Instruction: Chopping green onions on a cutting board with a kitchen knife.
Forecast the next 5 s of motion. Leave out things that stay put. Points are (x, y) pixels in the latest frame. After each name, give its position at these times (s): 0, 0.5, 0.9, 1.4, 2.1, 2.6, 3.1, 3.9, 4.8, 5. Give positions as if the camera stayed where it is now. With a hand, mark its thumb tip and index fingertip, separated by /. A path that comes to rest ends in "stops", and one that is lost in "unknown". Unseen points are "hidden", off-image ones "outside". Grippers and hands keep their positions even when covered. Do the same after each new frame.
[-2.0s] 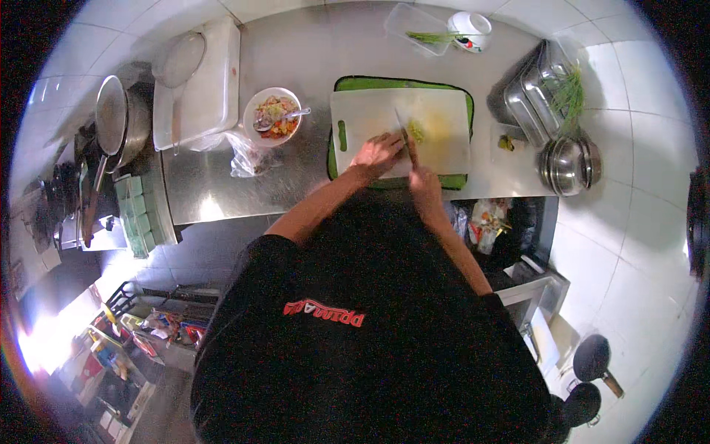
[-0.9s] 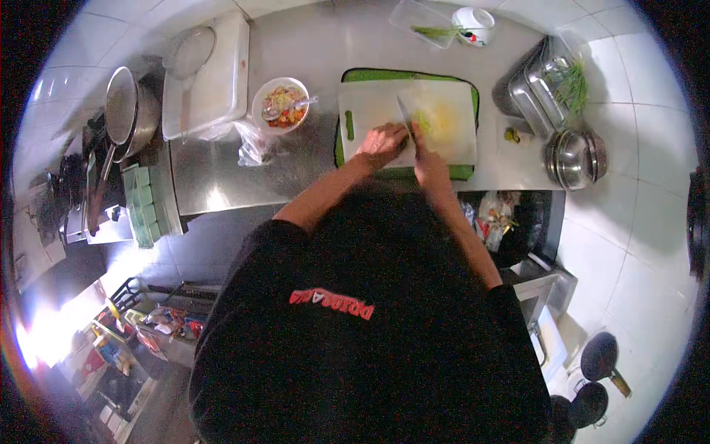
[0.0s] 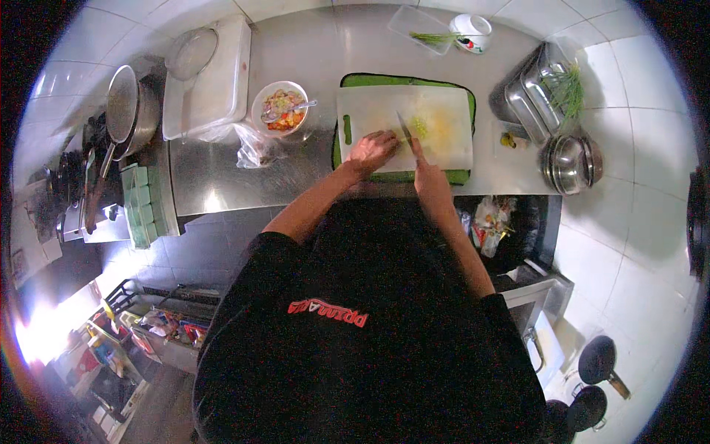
pale green onion stalk: (399, 140) (399, 138) (399, 141) (399, 138) (401, 140) (400, 139) (396, 140) (398, 141) (367, 131) (371, 128)
left hand: (393, 152)/(396, 144) (394, 151)/(395, 143) (392, 152)/(396, 142) (393, 154)/(398, 143) (395, 150)/(401, 139) (394, 153)/(402, 141) (396, 149)/(397, 141) (395, 149)/(395, 140) (367, 137)/(365, 131) (373, 130)/(370, 126)
right hand: (420, 169)/(418, 136) (417, 151)/(416, 123) (417, 171)/(418, 140) (415, 160)/(416, 133) (418, 167)/(414, 135) (415, 166)/(413, 134) (413, 168)/(412, 133) (409, 168)/(406, 136) (414, 162)/(413, 137) (425, 157)/(428, 133)

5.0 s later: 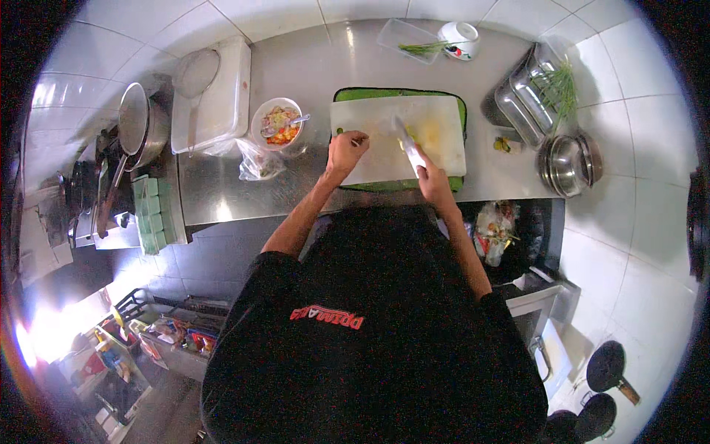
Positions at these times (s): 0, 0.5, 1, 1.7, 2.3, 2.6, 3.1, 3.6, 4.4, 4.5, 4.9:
kitchen knife: (408, 144) (409, 125) (416, 128) (396, 150) (395, 151) (395, 148) (392, 145) (388, 145) stops
pale green onion stalk: (365, 140) (371, 152) (366, 159) (380, 159) (387, 156) stops
left hand: (366, 142)/(364, 138) (372, 157)/(372, 148) (349, 166)/(348, 157) (378, 174)/(383, 157) (383, 172)/(389, 159) stops
right hand: (419, 167)/(420, 143) (434, 143)/(428, 128) (432, 147)/(430, 133) (416, 181)/(409, 150) (415, 186)/(406, 153) (414, 186)/(407, 155) (408, 180)/(402, 149) (409, 182)/(402, 151) (401, 182)/(399, 155) (402, 180)/(399, 153) (396, 190)/(397, 148)

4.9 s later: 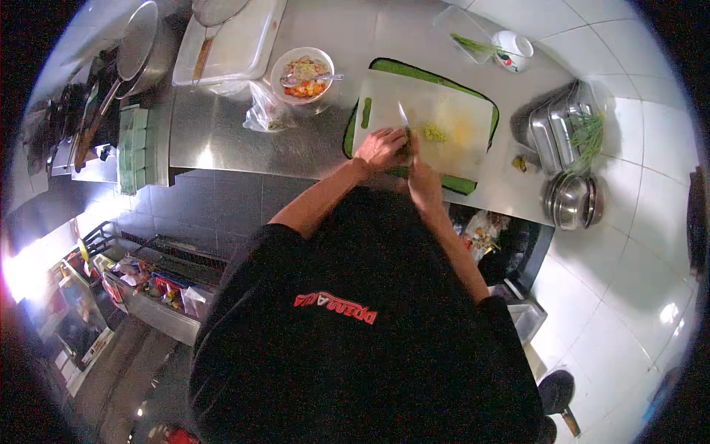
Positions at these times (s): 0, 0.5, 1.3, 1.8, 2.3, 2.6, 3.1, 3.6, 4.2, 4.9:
pale green onion stalk: (405, 141) (404, 140) (400, 139) (399, 140) (398, 140) (397, 140) (399, 141) (398, 141) (397, 141) (388, 140)
left hand: (400, 153)/(405, 140) (397, 154)/(406, 137) (390, 154)/(395, 142) (391, 153)/(396, 139) (391, 155)/(396, 141) (393, 153)/(396, 140) (391, 150)/(395, 140) (390, 152)/(396, 138) (388, 154)/(394, 140) (380, 154)/(386, 142)
right hand: (405, 175)/(420, 134) (404, 175)/(417, 138) (411, 151)/(414, 119) (414, 174)/(417, 142) (413, 164)/(414, 135) (415, 168)/(416, 139) (413, 162)/(415, 129) (410, 170)/(412, 138) stops

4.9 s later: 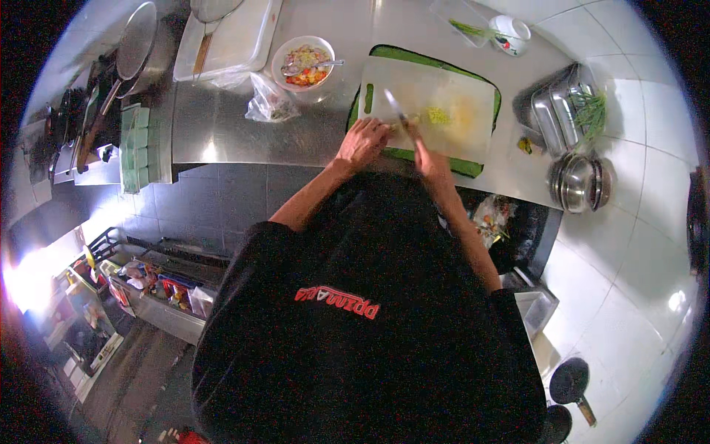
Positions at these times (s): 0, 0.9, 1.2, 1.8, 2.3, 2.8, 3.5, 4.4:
kitchen knife: (401, 115) (423, 108) (423, 117) (421, 106) (422, 118) (420, 112) (419, 113) (415, 106)
pale green onion stalk: (392, 127) (410, 121) stops
left hand: (384, 141)/(389, 129) (400, 136)/(410, 123) (402, 137)/(411, 124) (404, 134)/(416, 121) (405, 135)/(409, 126) stops
right hand: (417, 150)/(418, 122) (431, 142)/(437, 113) (428, 155)/(435, 124) (429, 135)/(435, 105) (426, 153)/(434, 118) (426, 145)/(430, 115) (425, 149)/(429, 120) (423, 133)/(427, 105)

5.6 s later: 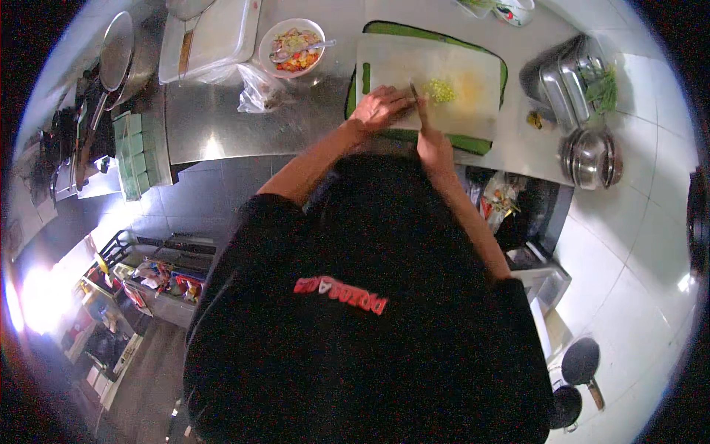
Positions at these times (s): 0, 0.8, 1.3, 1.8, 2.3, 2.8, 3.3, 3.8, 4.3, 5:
right hand: (425, 135)/(427, 100) (424, 124)/(425, 92) (423, 125)/(424, 93) (421, 119)/(422, 90) (416, 130)/(419, 98) (416, 121)/(420, 85) (412, 127)/(418, 93) (421, 111)/(422, 80) (433, 131)/(436, 101) (423, 125)/(424, 96)

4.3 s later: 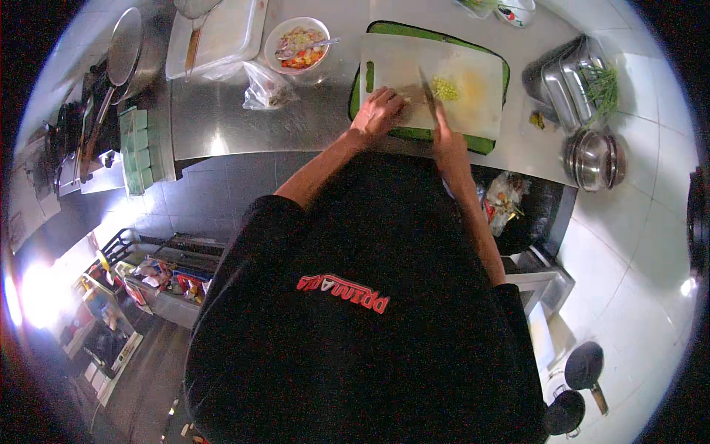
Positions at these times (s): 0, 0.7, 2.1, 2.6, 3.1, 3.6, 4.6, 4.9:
kitchen knife: (428, 95) (419, 93) (416, 90) (415, 81) (418, 93) stops
right hand: (438, 130)/(441, 100) (427, 124)/(429, 95) (428, 125)/(427, 92) (426, 114)/(425, 84) (428, 122)/(429, 95) (426, 132)/(426, 98) (424, 122)/(425, 93) (424, 125)/(425, 96)

